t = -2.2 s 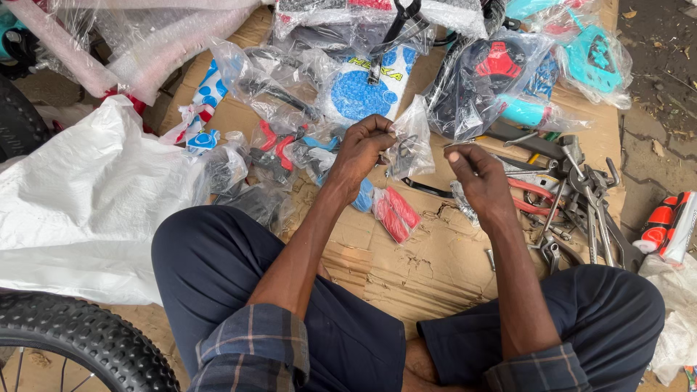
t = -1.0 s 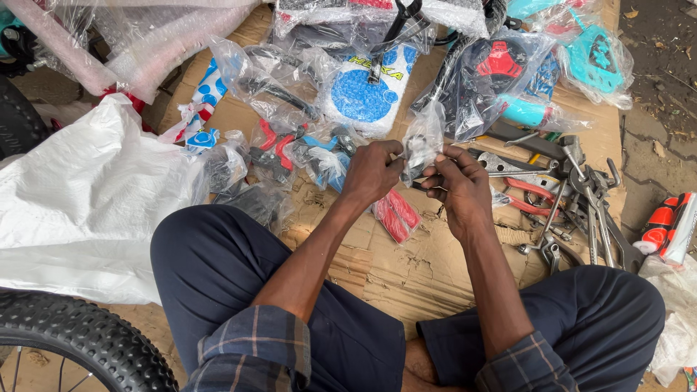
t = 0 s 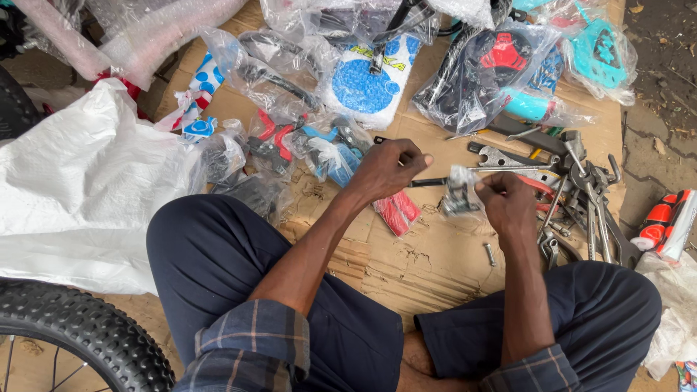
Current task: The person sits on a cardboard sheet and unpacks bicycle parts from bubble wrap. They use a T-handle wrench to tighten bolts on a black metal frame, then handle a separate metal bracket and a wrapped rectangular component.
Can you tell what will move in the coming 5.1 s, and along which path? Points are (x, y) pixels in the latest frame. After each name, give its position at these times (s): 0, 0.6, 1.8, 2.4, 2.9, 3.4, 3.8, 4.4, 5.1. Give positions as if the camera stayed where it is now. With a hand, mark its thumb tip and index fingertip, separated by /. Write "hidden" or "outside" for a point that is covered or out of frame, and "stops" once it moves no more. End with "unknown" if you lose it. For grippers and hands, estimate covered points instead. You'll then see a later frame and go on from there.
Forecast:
small clear bag of bolts and clamps: (463, 193) (441, 186) (425, 140) (427, 148) (421, 149) (444, 135) (449, 137) (393, 109) hidden
left hand: (430, 161)/(416, 163) (423, 180)/(410, 183) (411, 136)/(409, 142) (398, 133)/(400, 141) (416, 152)/(399, 144) (412, 139)/(405, 130) (417, 138)/(411, 132) (391, 118)/(390, 115) (346, 74)/(263, 54)
right hand: (479, 185)/(484, 184) (453, 175)/(447, 173) (415, 136)/(414, 137) (426, 144)/(414, 141) (431, 152)/(428, 148) (451, 148)/(451, 138) (454, 140)/(451, 134) (394, 156)/(413, 114) (419, 138)/(412, 136)

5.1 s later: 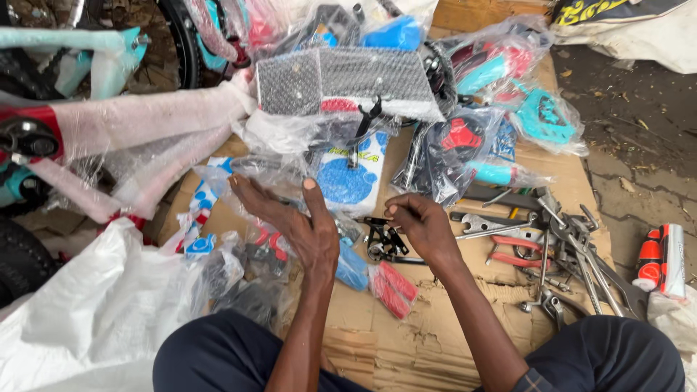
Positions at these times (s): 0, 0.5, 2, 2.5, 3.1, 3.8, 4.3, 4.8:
bubble-wrapped rectangular seat pad: (346, 83) (359, 89) (492, 162) stops
black metal carrier frame: (285, 174) (285, 174) (272, 179) (260, 148) (388, 211) (338, 213) (345, 217) (348, 216)
large clear plastic bag: (285, 166) (285, 166) (281, 168) (266, 127) (425, 192) (536, 261) hidden hidden
crumpled clear plastic wrapper: hidden hidden hidden hidden hidden (406, 244) (425, 277) (483, 299)
left hand: (310, 178)/(236, 173) (329, 206)/(278, 187) (295, 189)/(273, 197) (287, 178)/(259, 189) (300, 192)/(325, 203) (345, 199)/(355, 206) (343, 203)/(334, 210) (331, 193)/(330, 206)
right hand: (393, 209)/(387, 207) (406, 131)/(433, 67) (341, 184)/(351, 164) (314, 88)/(322, 76) (536, 119)/(564, 94) (577, 200)/(604, 165) (450, 303)/(470, 258) (490, 330)/(508, 321)

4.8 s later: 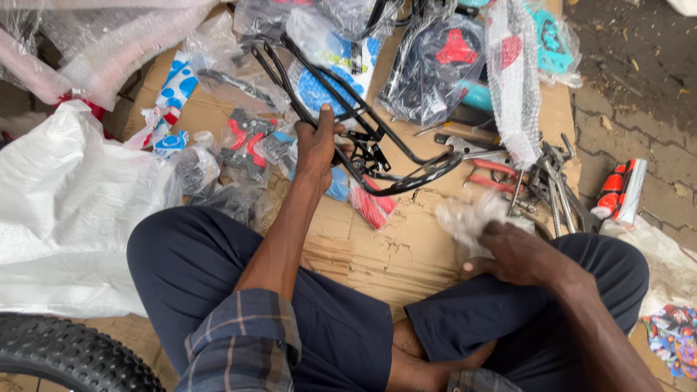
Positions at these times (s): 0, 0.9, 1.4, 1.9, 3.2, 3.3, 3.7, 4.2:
bubble-wrapped rectangular seat pad: (514, 76) (548, 49) (469, 116) (492, 217) (443, 200) (427, 185) (387, 179) (286, 160)
black metal carrier frame: (348, 125) (361, 126) (328, 134) stops
crumpled clear plastic wrapper: (470, 220) (457, 267) stops
left hand: (327, 106)/(324, 124) (337, 104)/(311, 103) (380, 104)/(397, 116) (445, 179)/(401, 167) (428, 148)/(424, 139) (417, 134)/(406, 128) (385, 103)/(389, 102) (302, 90)/(298, 89)
right hand: (472, 250)/(488, 245) (523, 136)/(564, 100) (480, 247)/(466, 222) (510, 193)/(510, 161) (471, 132)/(477, 123) (465, 129)/(467, 122) (421, 104)/(422, 95) (334, 99)/(333, 88)

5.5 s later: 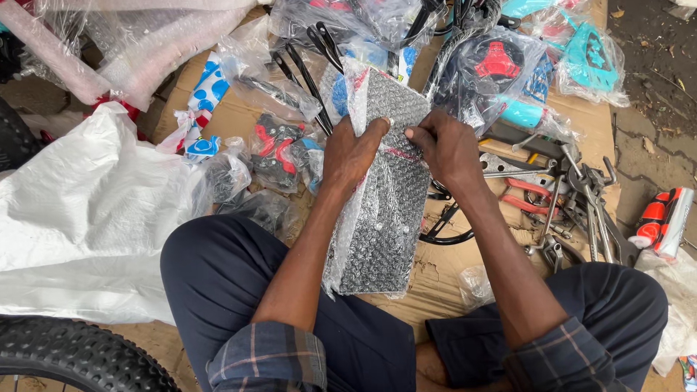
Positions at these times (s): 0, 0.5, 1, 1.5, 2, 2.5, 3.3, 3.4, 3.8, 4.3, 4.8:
bubble-wrapped rectangular seat pad: (378, 183) (379, 186) (377, 188) (379, 190) (377, 188) (379, 188) (383, 190) (380, 187) (384, 188) (396, 156) (388, 50)
black metal carrier frame: (365, 147) (365, 147) (365, 147) (365, 147) (365, 147) (365, 147) (365, 147) (365, 147) (365, 147) (465, 225) (675, 171)
left hand: (383, 121)/(376, 125) (383, 115)/(375, 129) (380, 120)/(371, 139) (382, 117)/(363, 138) (379, 119)/(366, 136) (377, 118)/(364, 132) (380, 118)/(364, 131) (381, 116)/(360, 130) (397, 123)/(369, 129) (365, 82)/(367, 95) outside
right hand: (411, 132)/(423, 131) (430, 116)/(430, 110) (392, 130)/(394, 120) (392, 137)/(402, 133) (393, 127)/(402, 133) (396, 132)/(395, 119) (400, 130)/(398, 118) (397, 133)/(397, 120) (423, 122)/(422, 120) (480, 233)/(476, 204) outside

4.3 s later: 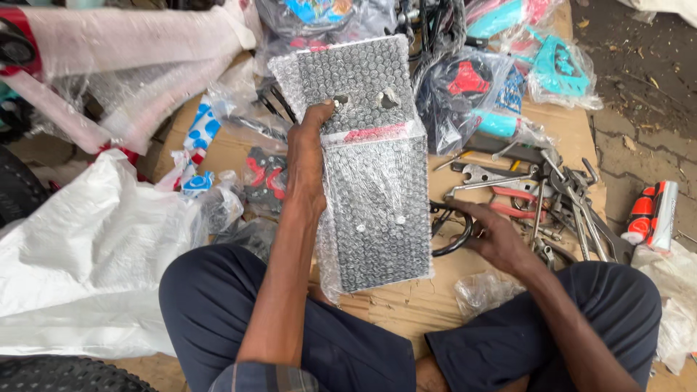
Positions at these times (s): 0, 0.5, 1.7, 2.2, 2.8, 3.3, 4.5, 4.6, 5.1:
bubble-wrapped rectangular seat pad: (365, 163) (330, 72) (517, 61) (558, 72) (563, 61) (573, 62) (589, 51) (593, 52) (582, 59)
black metal carrier frame: (441, 223) (581, 155) (603, 73) (609, 94) (613, 82) (608, 96) (644, 84) (653, 83) (633, 87)
left hand: (326, 99)/(335, 110) outside outside/(447, 8) (530, 4)/(512, 25) (519, 5)/(511, 23) outside/(493, 12) (555, 6)/(542, 31) outside/(555, 20) (603, 25)/(548, 57)
right hand: (458, 230)/(452, 202) (646, 100)/(648, 79) outside outside outside outside outside outside outside/(671, 6)

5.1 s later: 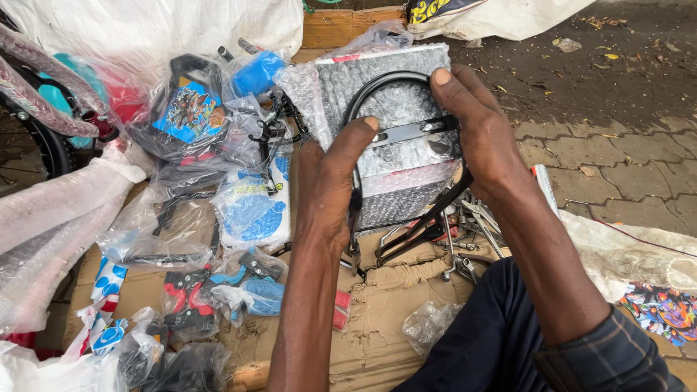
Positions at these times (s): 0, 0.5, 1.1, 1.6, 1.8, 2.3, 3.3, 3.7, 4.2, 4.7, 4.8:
bubble-wrapped rectangular seat pad: (387, 136) (389, 114) (386, 134) (391, 130) (391, 131) (401, 129) (396, 132) (382, 131) (382, 135) (382, 139) (391, 135)
black metal carrier frame: (405, 166) (411, 140) (418, 169) (420, 169) (420, 165) (424, 167) (416, 168) (412, 167) (417, 170) (416, 171) (420, 164)
small silver nut: hidden (506, 95) (409, 110) (391, 118) (392, 117) (399, 122) (395, 123) (386, 127) stops
left hand: (369, 125)/(364, 140) (365, 89)/(349, 96) (373, 95)/(373, 113) (372, 92)/(371, 125) (373, 93)/(372, 118) (381, 97)/(379, 119) (376, 100)/(372, 118) (369, 102)/(369, 115) (372, 103)/(372, 115) (371, 102)/(375, 119) (371, 101)/(365, 118)
right hand: (442, 77)/(440, 72) (518, 66)/(502, 68) (416, 123)/(405, 107) (399, 130)/(389, 112) (392, 132)/(397, 120) (404, 148)/(409, 120) (392, 140)/(410, 113) (385, 141)/(396, 116) (387, 145)/(393, 124) (390, 137)/(395, 127) (423, 103)/(420, 88)

